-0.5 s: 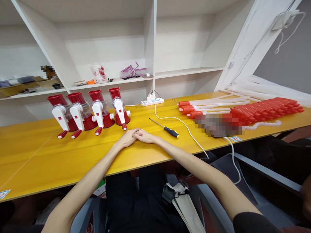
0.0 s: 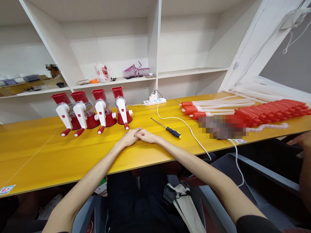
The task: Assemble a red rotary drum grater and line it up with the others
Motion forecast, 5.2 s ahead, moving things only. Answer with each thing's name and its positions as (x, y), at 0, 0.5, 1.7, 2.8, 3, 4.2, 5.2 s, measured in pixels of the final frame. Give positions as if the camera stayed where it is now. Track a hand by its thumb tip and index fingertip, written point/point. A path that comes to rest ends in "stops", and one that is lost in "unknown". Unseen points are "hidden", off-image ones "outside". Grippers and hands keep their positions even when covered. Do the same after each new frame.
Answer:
left hand: (143, 133)/(143, 128) (143, 133)/(143, 129) (143, 132)/(143, 130) (127, 119)/(127, 125) (126, 120)/(126, 125) (120, 127)/(114, 124) (128, 127)/(129, 125)

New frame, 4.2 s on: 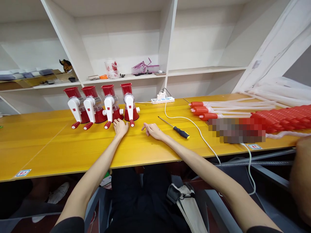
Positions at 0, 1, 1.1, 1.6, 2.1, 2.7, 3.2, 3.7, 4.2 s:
left hand: (126, 123)/(121, 119) (135, 124)/(135, 122) (136, 124)/(138, 122) (137, 124)/(137, 118) (137, 124)/(137, 118) (145, 128)/(143, 123) stops

